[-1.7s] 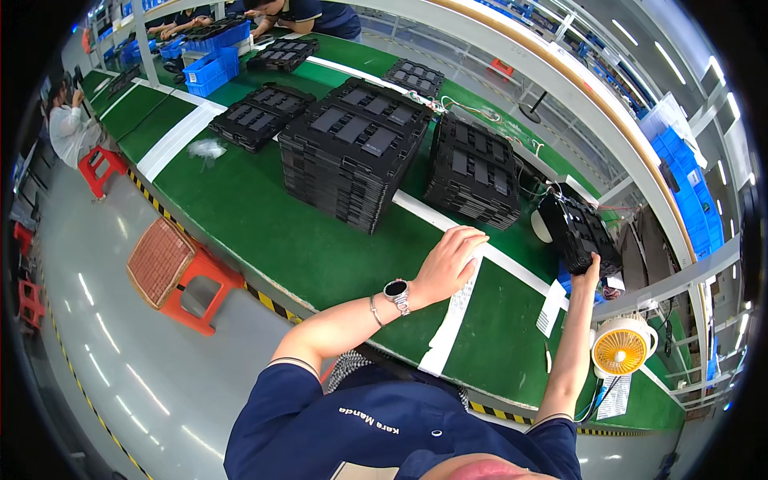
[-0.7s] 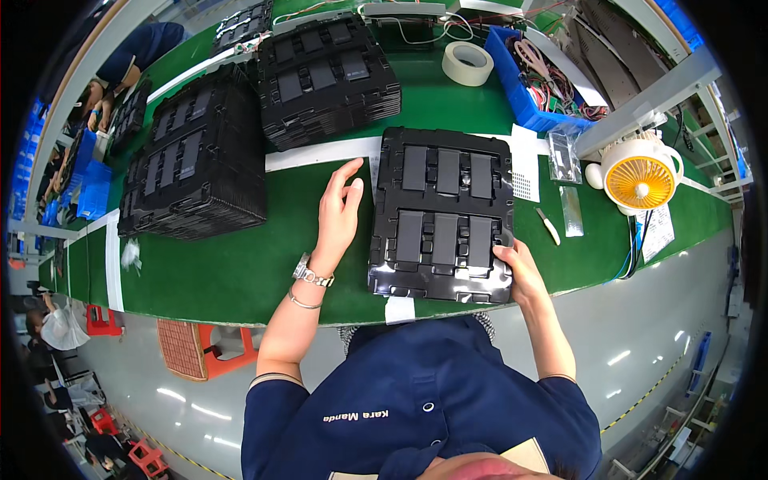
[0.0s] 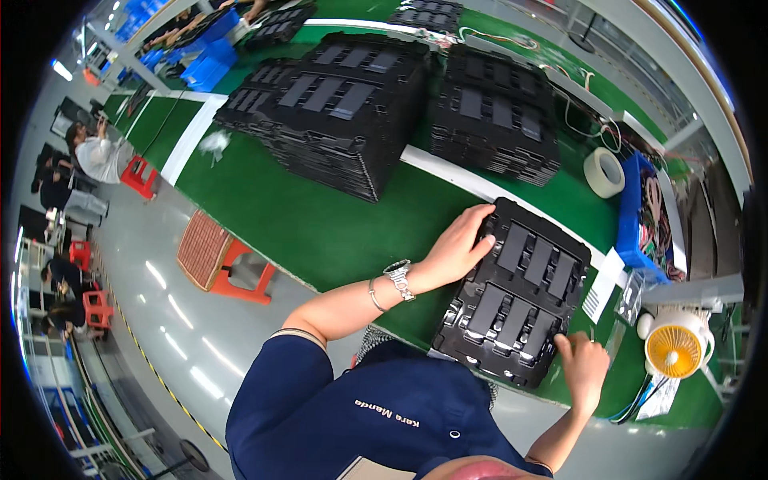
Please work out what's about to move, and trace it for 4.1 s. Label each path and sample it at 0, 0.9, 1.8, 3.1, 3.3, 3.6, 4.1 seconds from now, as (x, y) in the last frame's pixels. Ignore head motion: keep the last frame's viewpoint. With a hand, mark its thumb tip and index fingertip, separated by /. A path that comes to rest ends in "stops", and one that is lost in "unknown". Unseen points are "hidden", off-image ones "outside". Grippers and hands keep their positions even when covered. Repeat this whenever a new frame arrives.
dark gray rectangular plate: (512, 248) (502, 258) (481, 247) (480, 261) stops
dark gray rectangular plate: (538, 262) hidden hidden (541, 244) stops
left hand: (491, 241)/(492, 208) (494, 220)/(494, 202) (503, 219)/(499, 235) (504, 239)/(485, 243) (505, 240)/(486, 245) (503, 236)/(488, 243) (506, 240)/(494, 246)
right hand: (559, 341)/(577, 337) (505, 270)/(514, 246) (517, 269)/(516, 238) (505, 265)/(508, 262) (505, 266)/(509, 263) (510, 253)/(504, 263) (508, 254)/(502, 265)

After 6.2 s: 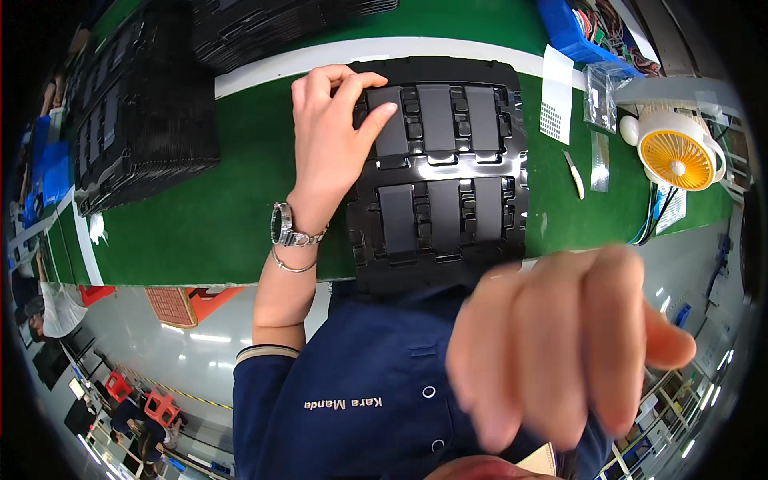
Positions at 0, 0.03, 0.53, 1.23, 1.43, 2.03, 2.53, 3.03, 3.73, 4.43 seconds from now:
dark gray rectangular plate: (437, 118) (437, 118) (440, 122) (358, 122) (369, 121) (354, 133) (365, 136) (357, 134) (351, 140) (367, 145)
left hand: (392, 109)/(382, 84) (391, 111)/(382, 86) (406, 100)/(417, 107) (356, 82)/(374, 100) (375, 91)/(382, 106) (375, 102)/(360, 119) (382, 111)/(363, 125) (379, 106)/(360, 124) (377, 112)/(373, 126) (384, 99)/(383, 123)
right hand: (669, 373)/(583, 424) (668, 368)/(584, 398) (468, 116)/(461, 95) (415, 133)/(404, 111) (409, 124)/(411, 127) (391, 126)/(393, 130) (398, 135)/(403, 131) (391, 125)/(396, 135) (387, 126)/(390, 145) (391, 123)/(399, 143)

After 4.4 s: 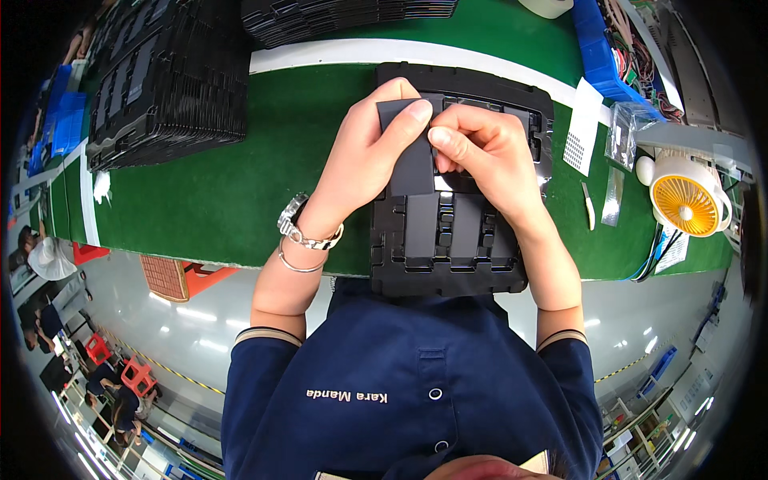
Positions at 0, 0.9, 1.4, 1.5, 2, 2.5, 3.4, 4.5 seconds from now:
dark gray rectangular plate: (408, 149) (478, 130) (472, 134) stops
dark gray rectangular plate: (518, 121) (518, 134) (518, 139) (516, 141) (389, 138) (395, 142) (398, 142) (399, 151)
left hand: (426, 105)/(419, 128) (401, 92)/(412, 88) (426, 107)/(445, 111) (439, 116)/(456, 137) (405, 90)/(412, 118) (418, 102)/(412, 124) (422, 107)/(410, 122) (421, 114)/(419, 133)
right hand: (429, 130)/(432, 150) (487, 112)/(481, 92) (526, 157)/(526, 126) (540, 140)/(544, 123) (472, 166)/(456, 146) (434, 143)/(435, 143) (435, 141)/(434, 144) (437, 137)/(428, 153)

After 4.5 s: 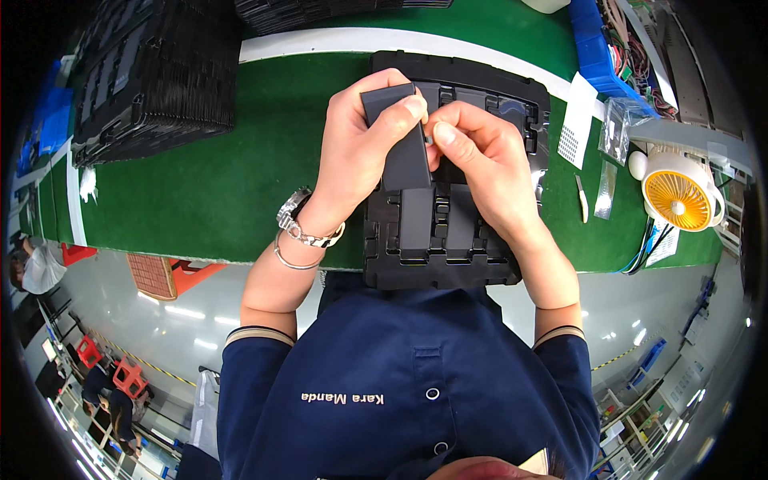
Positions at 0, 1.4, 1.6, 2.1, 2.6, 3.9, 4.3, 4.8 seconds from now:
dark gray rectangular plate: (400, 138) (435, 161) (513, 121) (514, 115) stops
dark gray rectangular plate: (415, 220) (415, 220) (415, 220) (415, 220) (417, 217) (412, 144) (412, 146) (406, 141)
left hand: (420, 101)/(417, 121) (439, 113)/(429, 116) (391, 75)/(413, 83) (408, 79)/(424, 82) (421, 86)/(427, 126) (433, 122)/(410, 127) (438, 123)/(412, 127) (430, 117)/(411, 125)
right hand: (436, 125)/(425, 142) (447, 137)/(442, 97) (535, 113)/(535, 99) (532, 162)/(533, 141) (448, 211)/(455, 197) (444, 145)/(446, 140) (446, 150)/(450, 144) (442, 137)/(445, 137)

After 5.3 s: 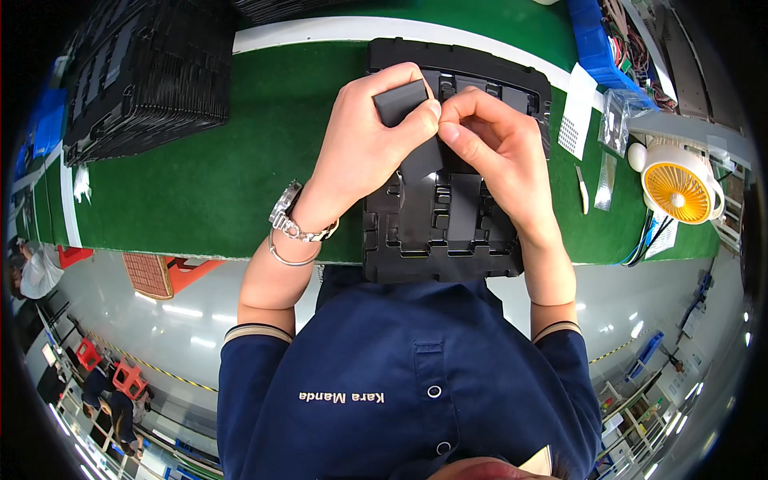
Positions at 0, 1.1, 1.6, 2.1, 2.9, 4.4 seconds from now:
dark gray rectangular plate: (412, 130) (419, 138) (419, 148) (436, 161) (414, 210) (414, 210)
dark gray rectangular plate: (463, 208) (463, 208) (463, 208) (463, 208) (471, 186) (415, 122)
left hand: (436, 111)/(420, 116) (440, 84)/(440, 120) (451, 101)/(438, 122) (420, 74)/(421, 103) (457, 97)/(451, 152) (442, 106)/(415, 116)
right hand: (440, 129)/(444, 129) (454, 112)/(445, 142) (443, 127)/(441, 149) (452, 144)/(445, 104) (502, 178)/(512, 171) (448, 131)/(450, 130)

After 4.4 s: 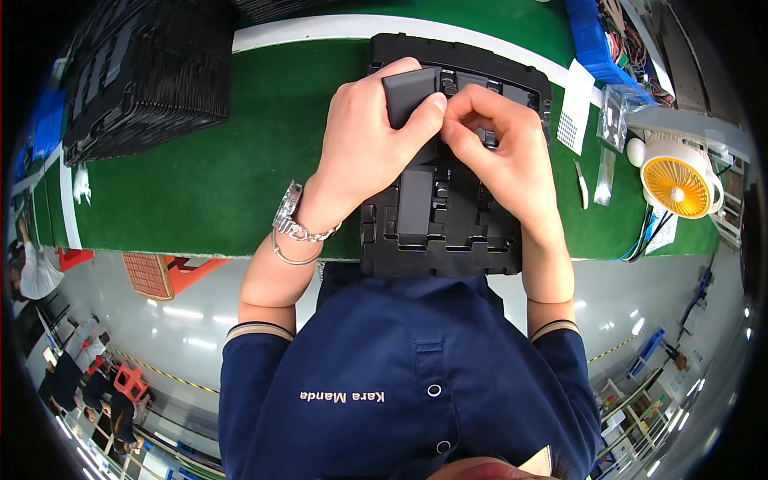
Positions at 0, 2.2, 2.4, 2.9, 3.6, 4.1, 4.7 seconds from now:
dark gray rectangular plate: (414, 116) (428, 131) (443, 141) (467, 208) stops
dark gray rectangular plate: (502, 221) (502, 221) (502, 221) (511, 196) (523, 163) (424, 128) (426, 137)
left hand: (441, 101)/(414, 111) (445, 84)/(443, 112) (453, 94)/(441, 109) (412, 235)/(418, 201) (463, 179)/(487, 200) (447, 100)/(429, 118) (452, 119)/(425, 127)
right hand: (447, 125)/(449, 125) (448, 115)/(447, 128) (459, 115)/(455, 94) (480, 187)/(478, 166) (527, 188)/(534, 171) (472, 135)/(466, 123) (460, 143)/(459, 137)

